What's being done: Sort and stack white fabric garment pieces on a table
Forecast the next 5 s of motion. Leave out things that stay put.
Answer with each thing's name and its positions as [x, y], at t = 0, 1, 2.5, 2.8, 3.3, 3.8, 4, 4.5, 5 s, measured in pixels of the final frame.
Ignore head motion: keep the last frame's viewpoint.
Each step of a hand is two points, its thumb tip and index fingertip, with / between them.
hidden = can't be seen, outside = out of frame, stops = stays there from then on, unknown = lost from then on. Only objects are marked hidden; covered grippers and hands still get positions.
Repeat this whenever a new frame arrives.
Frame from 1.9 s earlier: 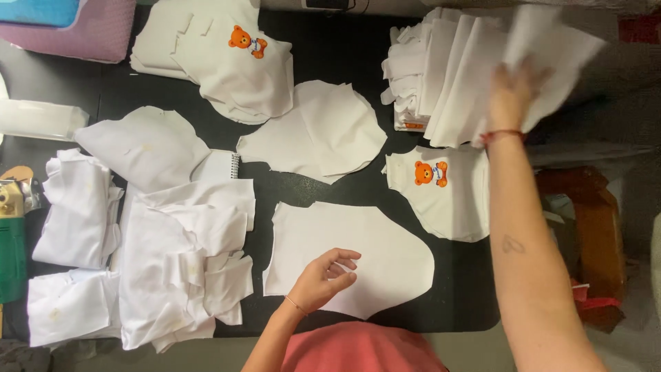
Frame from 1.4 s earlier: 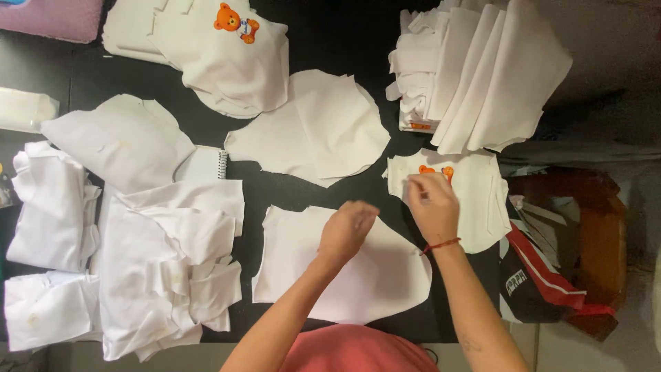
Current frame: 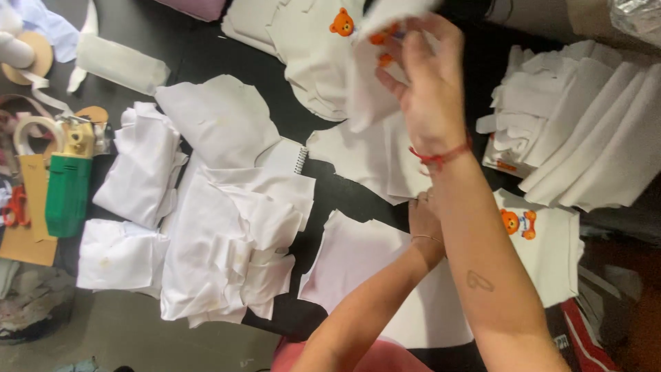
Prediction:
white panel with white-shirted bear print: [380, 57] outside [389, 278] [389, 278] [389, 278] [389, 278] hidden hidden hidden
rounded white fabric piece: [362, 157] [362, 157] [387, 138] [392, 149] [439, 163] [385, 281] [375, 293] [388, 293] [388, 293]
small white sleeve piece: hidden hidden hidden hidden hidden [435, 168] [435, 168] [435, 168] [391, 181]
left hand: [443, 202]/[443, 198] outside [320, 143]/[308, 141] [332, 130]/[324, 134] [430, 147]/[451, 81] [305, 291]/[297, 293] [313, 304]/[304, 308] [355, 275]/[355, 264] [382, 158]/[366, 158]
right hand: [413, 37]/[420, 22] outside [427, 173]/[423, 161] [422, 185]/[417, 177] [456, 169]/[457, 181] [465, 331]/[446, 311] [408, 350]/[396, 327] [451, 216]/[475, 189] [415, 198]/[420, 182]

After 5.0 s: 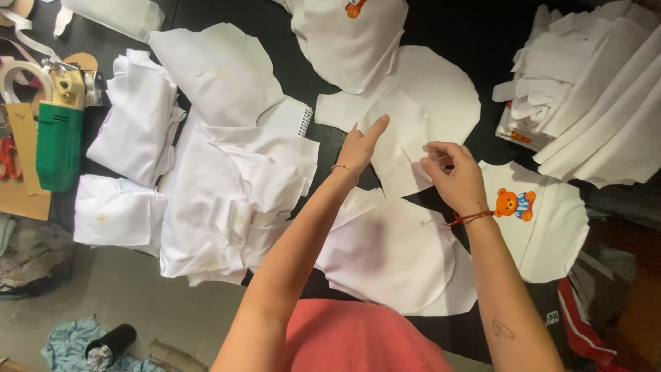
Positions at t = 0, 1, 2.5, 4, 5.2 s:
large white bodysuit back panel: [456, 284] [456, 284] [387, 264] outside [620, 108]
small white sleeve piece: [398, 145] [393, 149] [376, 283] hidden hidden
left hand: [391, 115]/[373, 118] [386, 133]/[385, 127] [314, 272]/[310, 266] outside [472, 182]/[473, 175]
right hand: [422, 162]/[429, 146] [390, 133]/[396, 129] [418, 305]/[416, 296] outside [562, 237]/[578, 223]

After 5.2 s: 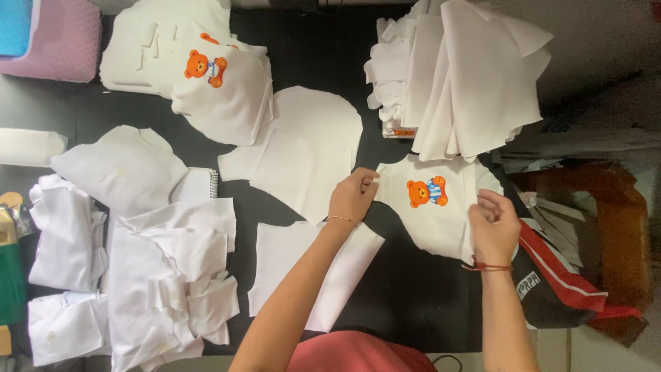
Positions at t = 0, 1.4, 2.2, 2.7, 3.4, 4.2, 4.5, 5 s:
white panel with blue-striped bear print: [436, 205] [361, 328] [360, 343] [331, 351] [323, 308] [312, 289] [316, 281] [319, 275]
large white bodysuit back panel: [310, 274] [310, 274] [327, 275] stops
left hand: [375, 188]/[374, 182] [292, 299]/[291, 291] [266, 304]/[261, 306] [288, 333]/[297, 286] [292, 295]/[287, 275] [297, 263]/[304, 252] [322, 291]/[307, 248] [255, 236]/[255, 216]
right hand: [473, 209]/[481, 192] [410, 332]/[421, 296] [390, 326]/[402, 290] [367, 336]/[375, 298] [351, 293]/[363, 260] [338, 272]/[325, 265] [343, 273]/[351, 268] [365, 270]/[383, 273]

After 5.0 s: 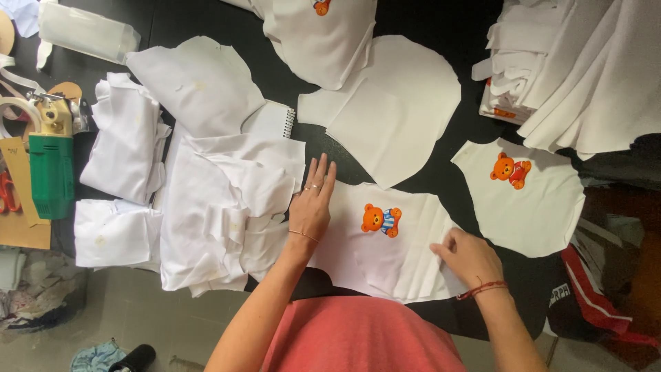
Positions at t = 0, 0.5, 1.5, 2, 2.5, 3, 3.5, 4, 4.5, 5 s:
small white sleeve piece: [374, 134] [376, 122] [385, 127] [482, 175] [387, 253] stops
small white sleeve piece: hidden hidden [387, 125] [283, 118] [220, 148] [216, 123] [189, 142] [261, 71] [294, 95] [294, 95]
rounded white fabric piece: [401, 91] [401, 91] [401, 91] [401, 91] [401, 91] [401, 91] [392, 89] [413, 117] [397, 109] [394, 113]
rounded white fabric piece: hidden hidden hidden hidden hidden hidden [386, 106] [407, 122] [388, 113] [391, 115]
left hand: [327, 186]/[335, 165] [419, 168]/[416, 147] [408, 155]/[412, 152] [250, 124]/[267, 105] [179, 159]/[193, 151] [174, 129]/[182, 110] [145, 141]/[153, 115] [263, 75]/[256, 63] [442, 140]/[450, 130] [426, 116]/[428, 107]
right hand: [431, 245]/[447, 252] [426, 154]/[422, 149] [416, 157]/[421, 152] [502, 184]/[507, 178] [431, 268]/[430, 263] [451, 133]/[466, 124] [453, 90]/[457, 89] [477, 131]/[483, 133] [449, 139]/[455, 126] [457, 134]/[475, 118]

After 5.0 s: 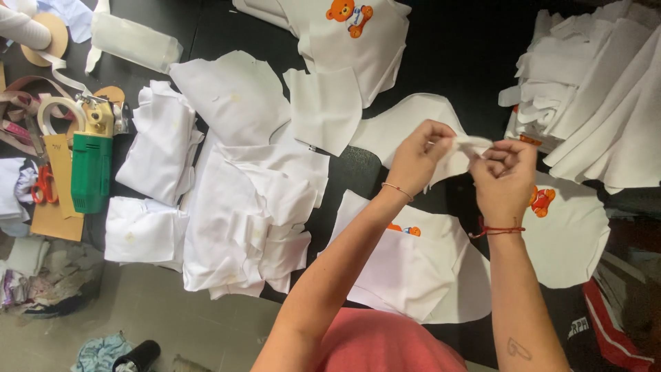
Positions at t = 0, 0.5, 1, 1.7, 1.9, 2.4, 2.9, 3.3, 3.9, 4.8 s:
large white bodysuit back panel: [630, 109] [630, 109] [630, 109] [630, 109] [630, 109] [630, 109] [630, 109] [630, 109] outside hidden
large white bodysuit back panel: [403, 263] [403, 263] [403, 263] [403, 263] [403, 263] [397, 269] [421, 281] stops
rounded white fabric piece: [418, 134] [345, 115] [420, 308] [387, 306] [391, 303] [399, 305] hidden hidden hidden hidden
rounded white fabric piece: [413, 134] [446, 147] [433, 148] stops
stack of folded white fabric bundles: [604, 109] [604, 109] [604, 109] [604, 109] [604, 109] [604, 109] [604, 109] [604, 109] [633, 107] outside
left hand: [450, 139]/[453, 131] [381, 98]/[377, 90] [361, 292]/[420, 310] [341, 280]/[337, 256] [337, 284]/[332, 257] [339, 262]/[327, 259] outside/[437, 347] [437, 296]/[448, 262] [439, 290]/[453, 257] unknown
right hand: [480, 159]/[500, 145] [518, 155]/[556, 145] [453, 272]/[441, 252] [449, 290]/[445, 269] [455, 283]/[459, 260] [459, 298]/[471, 275] [489, 293]/[459, 280] [478, 299]/[496, 278] [599, 120]/outside outside

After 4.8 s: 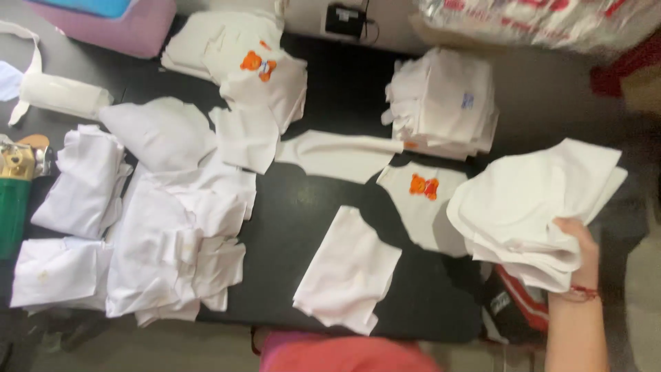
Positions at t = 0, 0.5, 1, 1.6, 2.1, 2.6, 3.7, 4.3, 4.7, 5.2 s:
stack of folded white fabric bundles: [532, 212] [436, 264] [292, 267] [133, 262] stops
folded white fabric bundle: hidden hidden hidden [174, 255] [193, 253] [197, 260] [233, 260] [231, 260] [231, 273] [223, 271]
right hand: [556, 222]/[543, 202] [457, 267]/[454, 263] [305, 286]/[307, 245] [251, 267]/[251, 247] [242, 268]/[254, 249] [222, 254]/[230, 229] [278, 259]/[271, 264] [240, 269]/[248, 244] [255, 276]/[254, 254] [290, 264]/[290, 240]

